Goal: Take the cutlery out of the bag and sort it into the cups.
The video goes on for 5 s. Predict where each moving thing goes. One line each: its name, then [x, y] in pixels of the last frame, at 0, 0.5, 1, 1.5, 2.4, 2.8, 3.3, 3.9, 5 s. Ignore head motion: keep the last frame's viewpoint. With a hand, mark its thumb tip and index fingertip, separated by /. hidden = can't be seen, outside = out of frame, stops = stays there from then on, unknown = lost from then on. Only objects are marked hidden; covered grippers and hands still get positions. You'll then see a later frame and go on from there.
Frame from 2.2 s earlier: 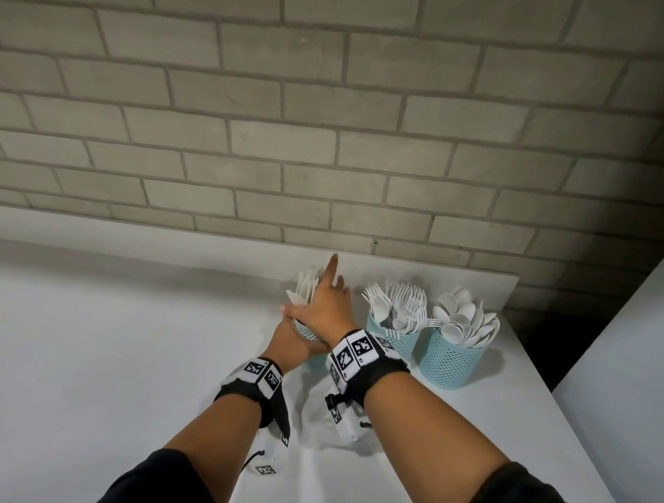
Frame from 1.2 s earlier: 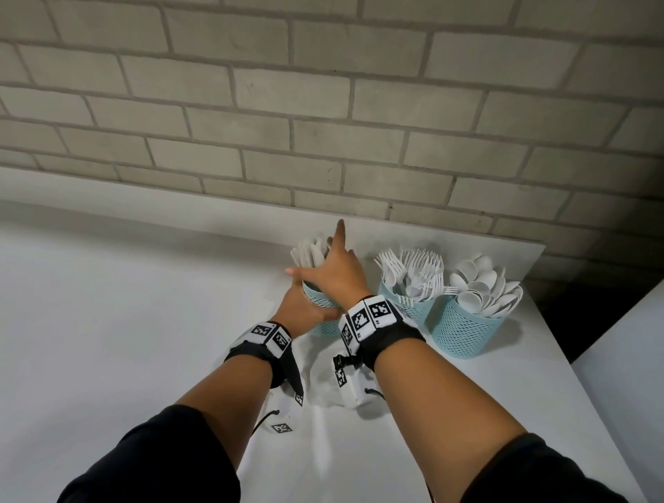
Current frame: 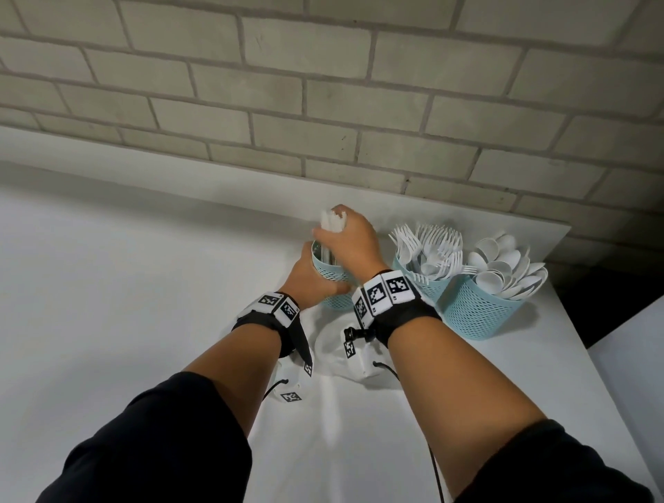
bunch of white plastic forks: [427, 251] [427, 251] [427, 251] [427, 251] [416, 245] [430, 236] [420, 245] [416, 250] [424, 243]
left hand: [356, 289]/[330, 245] [359, 287]/[332, 240] [359, 283]/[333, 254] [397, 290]/[372, 301] [434, 308]/[404, 258] [432, 307]/[399, 255] [432, 308]/[397, 254] [430, 306]/[397, 254] [425, 307]/[396, 257]
right hand: [314, 228]/[325, 227] [322, 212]/[367, 183] [383, 247]/[375, 247] [432, 296]/[442, 290] [389, 245]/[464, 199] [407, 232]/[440, 210] [402, 239]/[448, 204] [438, 216]/[430, 211] [415, 231]/[435, 204]

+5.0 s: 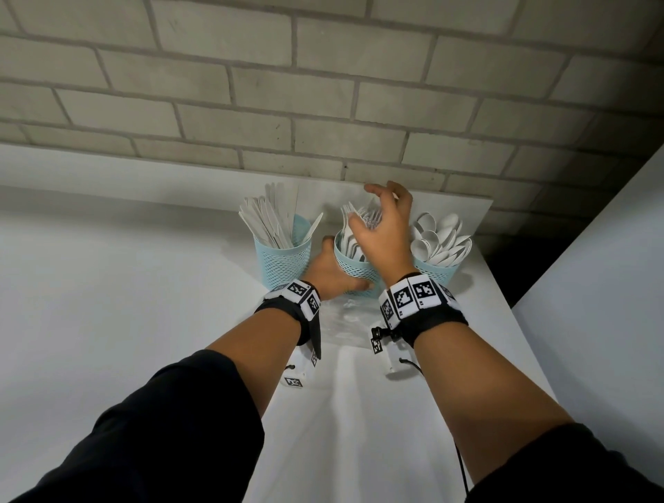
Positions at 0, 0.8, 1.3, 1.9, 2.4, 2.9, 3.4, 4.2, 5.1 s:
bunch of white plastic spoons: [439, 240] [439, 240] [439, 240] [439, 240] [439, 240] [439, 240] [441, 235] [434, 229] [423, 224]
left hand: [368, 286]/[339, 241] [367, 286]/[339, 241] [376, 286]/[344, 239] [375, 286]/[339, 239] [373, 284]/[335, 237] [363, 279]/[344, 279] [465, 301]/[422, 261] [443, 284]/[404, 246] [439, 282]/[402, 243]
right hand: [350, 213]/[366, 186] [358, 200]/[365, 186] [335, 223]/[349, 198] [348, 195]/[355, 191] [365, 173]/[365, 167] [452, 204]/[469, 198] [415, 245]/[459, 204] [424, 228]/[435, 212] [403, 236]/[417, 204]

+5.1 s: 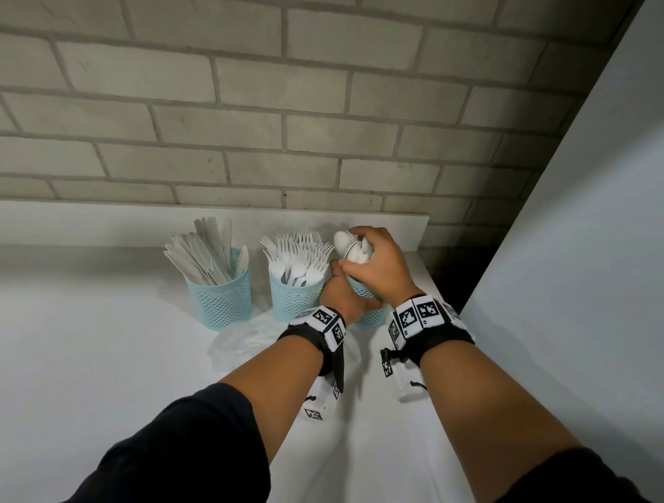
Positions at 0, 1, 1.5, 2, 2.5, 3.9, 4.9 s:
bunch of white plastic spoons: [354, 248] [353, 251] [368, 249] [362, 250] [376, 258] stops
clear plastic bag: [247, 343] [247, 343] [247, 343] [247, 343] [247, 343] [315, 348] hidden
left hand: [382, 302]/[345, 266] [381, 302]/[337, 263] [381, 302]/[345, 270] [382, 305]/[345, 269] [320, 295]/[306, 310] [304, 319]/[304, 335] [292, 301]/[312, 328]
right hand: [340, 260]/[351, 227] [339, 252]/[341, 249] [355, 244]/[362, 240] [351, 247]/[355, 241] [438, 267]/[439, 270] [321, 308]/[288, 334] [296, 308]/[280, 329]

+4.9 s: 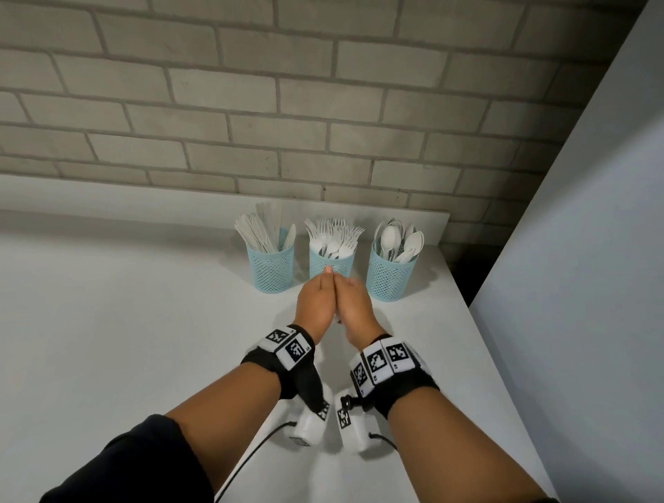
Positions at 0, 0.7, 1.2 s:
left hand: [329, 265]/[342, 288] [332, 271]/[348, 283] [372, 336]/[391, 363]
right hand: [331, 272]/[318, 289] [351, 271]/[320, 280] [418, 314]/[397, 322]

